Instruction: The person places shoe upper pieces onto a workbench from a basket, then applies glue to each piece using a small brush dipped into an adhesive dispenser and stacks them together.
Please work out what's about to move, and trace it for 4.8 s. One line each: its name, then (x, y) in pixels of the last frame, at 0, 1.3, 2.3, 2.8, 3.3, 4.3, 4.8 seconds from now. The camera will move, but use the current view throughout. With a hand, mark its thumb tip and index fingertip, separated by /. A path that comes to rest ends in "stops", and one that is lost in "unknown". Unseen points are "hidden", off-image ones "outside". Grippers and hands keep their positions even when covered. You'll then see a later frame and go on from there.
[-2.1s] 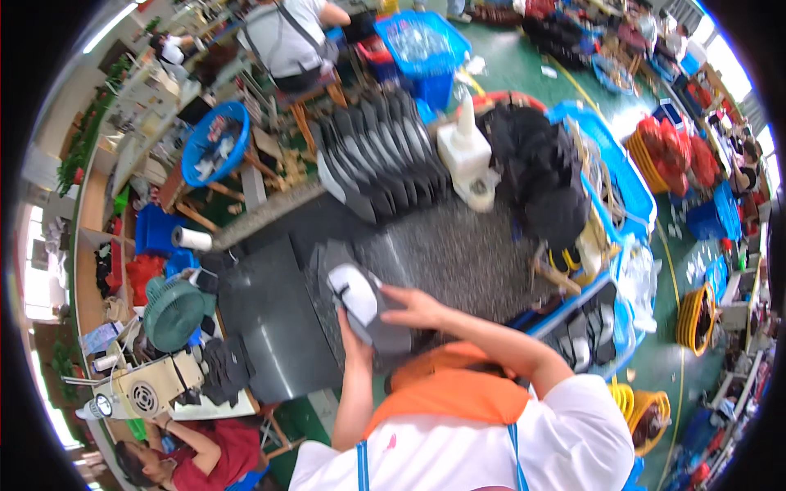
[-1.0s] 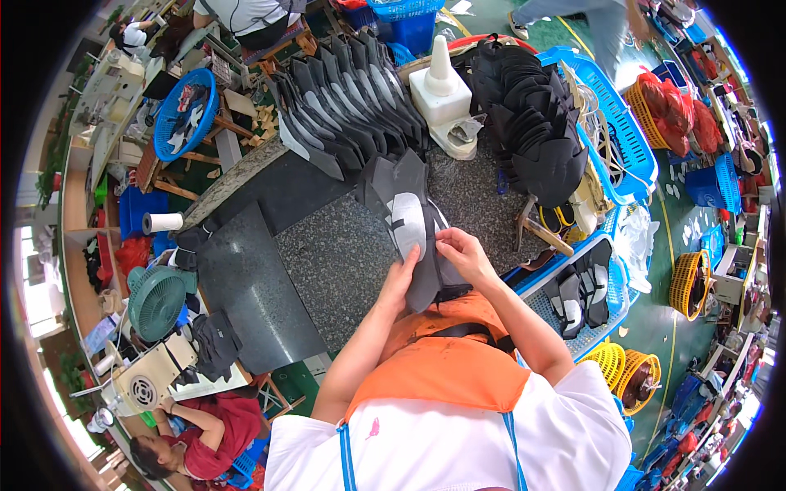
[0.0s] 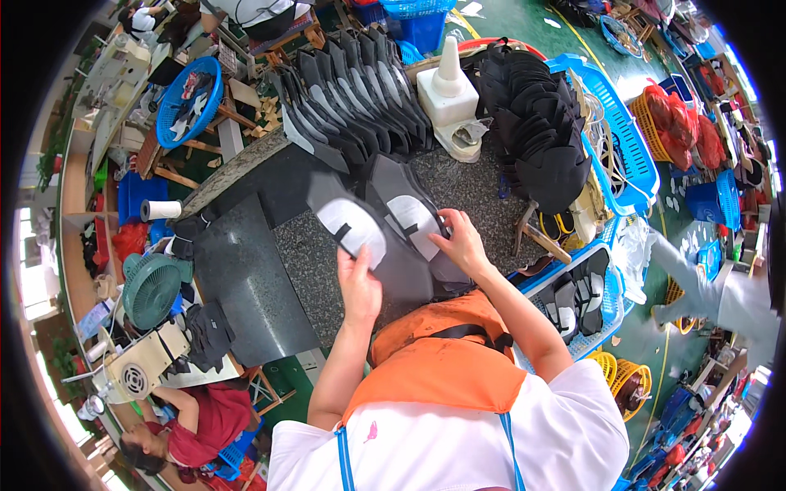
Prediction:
small glue brush: (470, 133) (449, 197) (436, 234) (473, 185) (476, 244) (467, 134) (414, 180)
black and white shoe upper piece: (364, 238) (427, 230) (416, 230) (295, 170) (300, 145) stops
black and white shoe upper piece: (416, 223) (416, 223) (416, 223) (416, 223) (422, 223) (425, 203) (417, 237)
left hand: (369, 249)/(362, 230) (430, 245)/(434, 236) (416, 252)/(422, 241) (296, 191)/(286, 172) (418, 251)/(414, 239) (408, 205)/(408, 191) (416, 245)/(419, 238)
right hand: (436, 231)/(447, 208) (457, 184)/(453, 179) (448, 237)/(442, 229) (478, 179)/(475, 172) (470, 242)/(468, 236) (471, 140)/(466, 128) (426, 184)/(415, 175)

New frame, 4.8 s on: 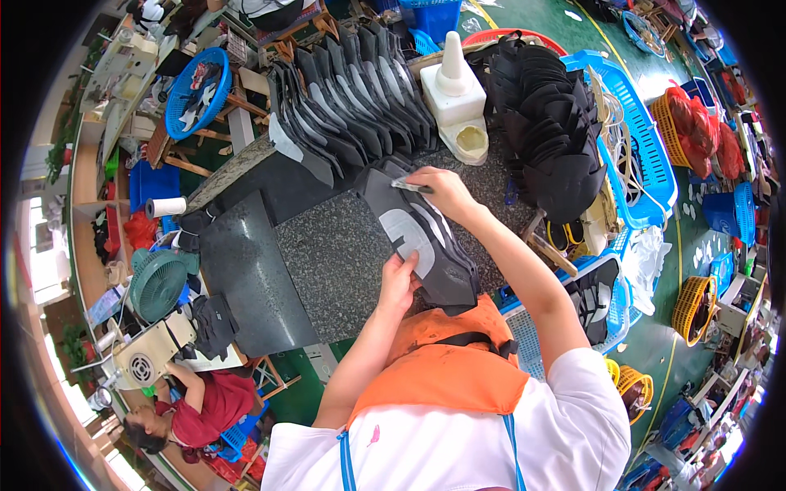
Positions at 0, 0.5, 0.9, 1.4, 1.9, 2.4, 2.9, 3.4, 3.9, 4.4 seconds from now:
small glue brush: (413, 185) (472, 261) (392, 213) (472, 213) (478, 257) (481, 232) (476, 137) (446, 209) (470, 268) (424, 226)
black and white shoe upper piece: (416, 243) (410, 235) (410, 241) (269, 155) (290, 153) stops
black and white shoe upper piece: hidden hidden hidden (416, 227) (420, 228) (397, 236) (425, 233) (420, 240) stops
left hand: (414, 253)/(417, 245) (411, 254)/(415, 246) (407, 258)/(414, 246) (271, 175)/(264, 157) (420, 258)/(418, 251) (383, 234)/(405, 227) (422, 244)/(419, 226) (423, 254)/(429, 247) (419, 254)/(423, 246) (419, 260)/(429, 251)
right hand: (425, 191)/(414, 181) (478, 260)/(466, 252) (406, 215)/(401, 208) (475, 209)/(472, 198) (473, 254)/(462, 244) (481, 231)/(468, 221) (482, 144)/(481, 137) (452, 215)/(446, 208) (478, 271)/(469, 266) (430, 228)/(426, 220)

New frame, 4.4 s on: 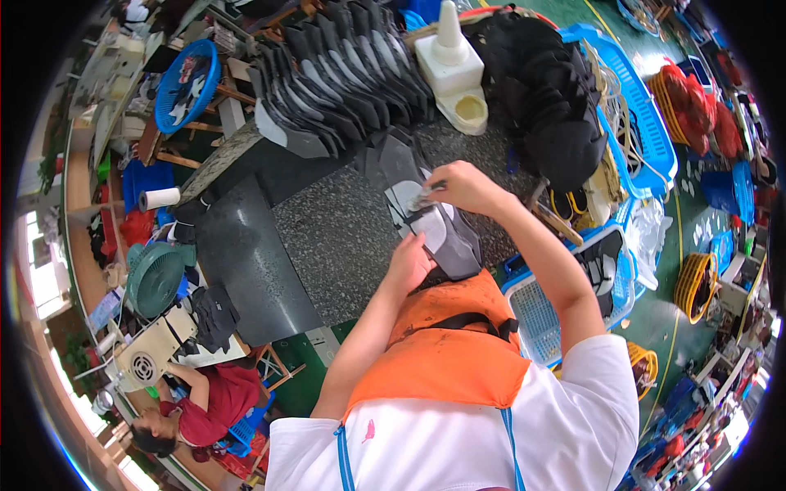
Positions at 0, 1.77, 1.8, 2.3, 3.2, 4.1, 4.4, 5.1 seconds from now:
small glue brush: (426, 195) (470, 105) (469, 106) (419, 178) (413, 207) (473, 187) (408, 152) (487, 225)
black and white shoe upper piece: (419, 215) (273, 137) (273, 137) (273, 137) (273, 137) hidden hidden hidden
black and white shoe upper piece: hidden (411, 178) (407, 177) (422, 222) (414, 218) (266, 144) stops
left hand: (423, 232)/(432, 223) (395, 161)/(403, 155) (390, 161)/(394, 152) (406, 230)/(407, 226) (407, 233)/(413, 225) (296, 186)/(296, 183) (430, 243)/(419, 234) (421, 230)/(419, 233)
right hand: (433, 197)/(429, 189) (477, 111)/(472, 101) (476, 111)/(470, 101) (430, 168)/(425, 165) (426, 209)/(421, 201) (478, 189)/(472, 177) (415, 161)/(407, 151) (483, 226)/(473, 219)

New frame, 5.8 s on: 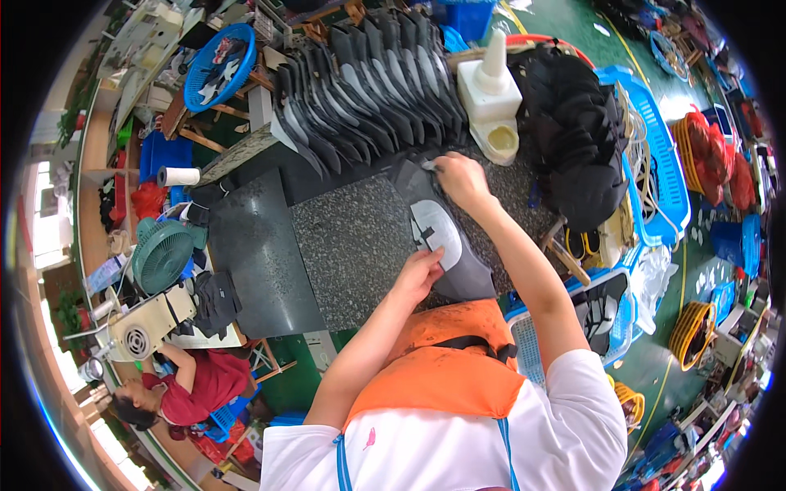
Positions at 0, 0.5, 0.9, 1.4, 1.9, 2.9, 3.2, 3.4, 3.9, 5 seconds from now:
small glue brush: (431, 166) (497, 138) (508, 136) (453, 211) (470, 272) (501, 135) (501, 135) (501, 135) (501, 135) (517, 140)
black and white shoe upper piece: (440, 236) (304, 168) (290, 139) (281, 144) (281, 144) (281, 144) (281, 144) (281, 144) hidden hidden
black and white shoe upper piece: hidden (420, 228) (420, 228) (433, 237) (434, 240) (290, 201) (281, 208) (244, 204) (277, 139) (275, 155)
black and white shoe upper piece: hidden hidden hidden hidden hidden (386, 220) (386, 220) (386, 220) (386, 220) (406, 193)
left hand: (441, 251)/(443, 252) (311, 202)/(304, 180) (273, 146)/(277, 140) (429, 256)/(428, 252) (424, 258)/(431, 256) (298, 216)/(287, 185) (286, 224)/(268, 197) (258, 215)/(240, 197) (269, 147)/(272, 140) (396, 187)/(405, 178)
right hand: (438, 176)/(435, 168) (504, 139)/(501, 128) (517, 145)/(517, 129) (461, 217)/(460, 206) (476, 273)/(469, 266) (435, 178)/(444, 186) (373, 220)/(375, 239) (370, 250)/(370, 280) (462, 237)/(455, 263) (513, 149)/(534, 143)

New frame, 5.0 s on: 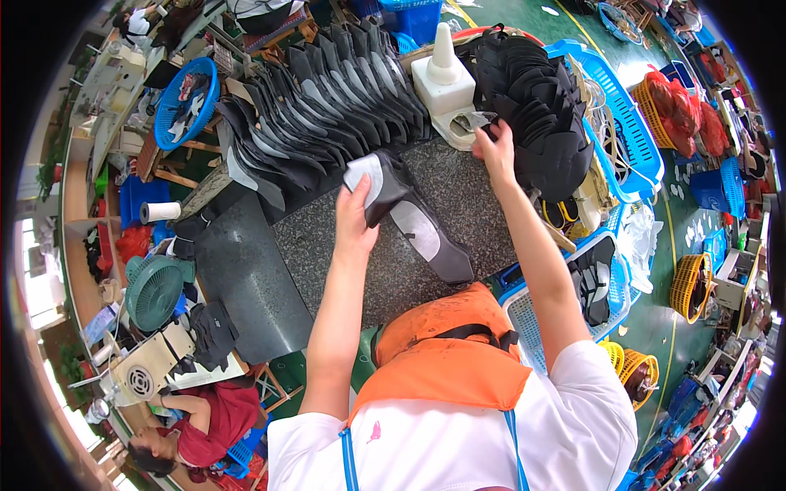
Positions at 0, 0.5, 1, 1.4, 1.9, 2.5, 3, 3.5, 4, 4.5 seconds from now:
small glue brush: (476, 123) (445, 188) (453, 231) (419, 240) (434, 205) (359, 247) (380, 229) (469, 237) (475, 245) (471, 245)
black and white shoe upper piece: (377, 184) (411, 231) (410, 231) (409, 231) (334, 225) (292, 220) (235, 177) (242, 186) stops
left hand: (368, 184)/(376, 175) (408, 240)/(414, 235) (411, 245)/(418, 239) (408, 248)/(414, 240) (329, 234)/(328, 206) (282, 230)/(276, 204) (230, 191)/(227, 178) (422, 247)/(418, 243) (403, 237)/(412, 234) (401, 234)/(420, 237)
right hand: (475, 132)/(495, 124) (454, 176)/(451, 174) (463, 240)/(453, 234) (441, 242)/(435, 238) (434, 197)/(425, 188) (364, 249)/(354, 240) (389, 235)/(396, 231) (465, 243)/(463, 235) (470, 253)/(456, 250) (463, 248)/(457, 249)

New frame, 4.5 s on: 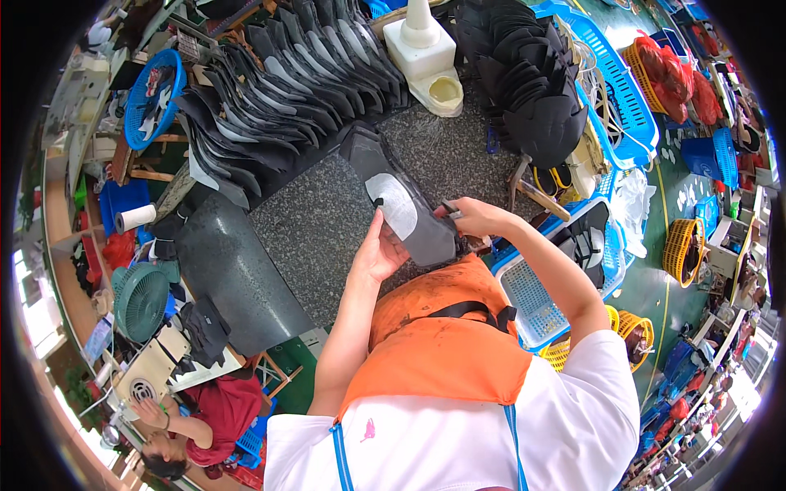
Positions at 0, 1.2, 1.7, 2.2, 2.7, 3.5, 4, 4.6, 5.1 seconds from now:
small glue brush: (459, 221) hidden (461, 213) (492, 235) (450, 94) (442, 230) (396, 127) (457, 87) (399, 144)
black and white shoe upper piece: (397, 205) (387, 199) (382, 195) (384, 196) (380, 197) (383, 200) (356, 201) (198, 181) (205, 186)
left hand: (383, 212)/(404, 213) (403, 224)/(401, 215) (394, 216)/(396, 211) (399, 218)/(402, 212) (384, 215)/(391, 211) (389, 222)/(396, 217) (364, 221)/(366, 202) (202, 196)/(206, 187) (406, 224)/(395, 215)
right hand: (451, 223)/(445, 223) (450, 216)/(453, 212) (448, 220)/(464, 228) (473, 232)/(484, 225) (459, 101)/(453, 86) (449, 232)/(440, 226) (414, 132)/(405, 116) (465, 90)/(463, 78) (411, 147)/(410, 138)

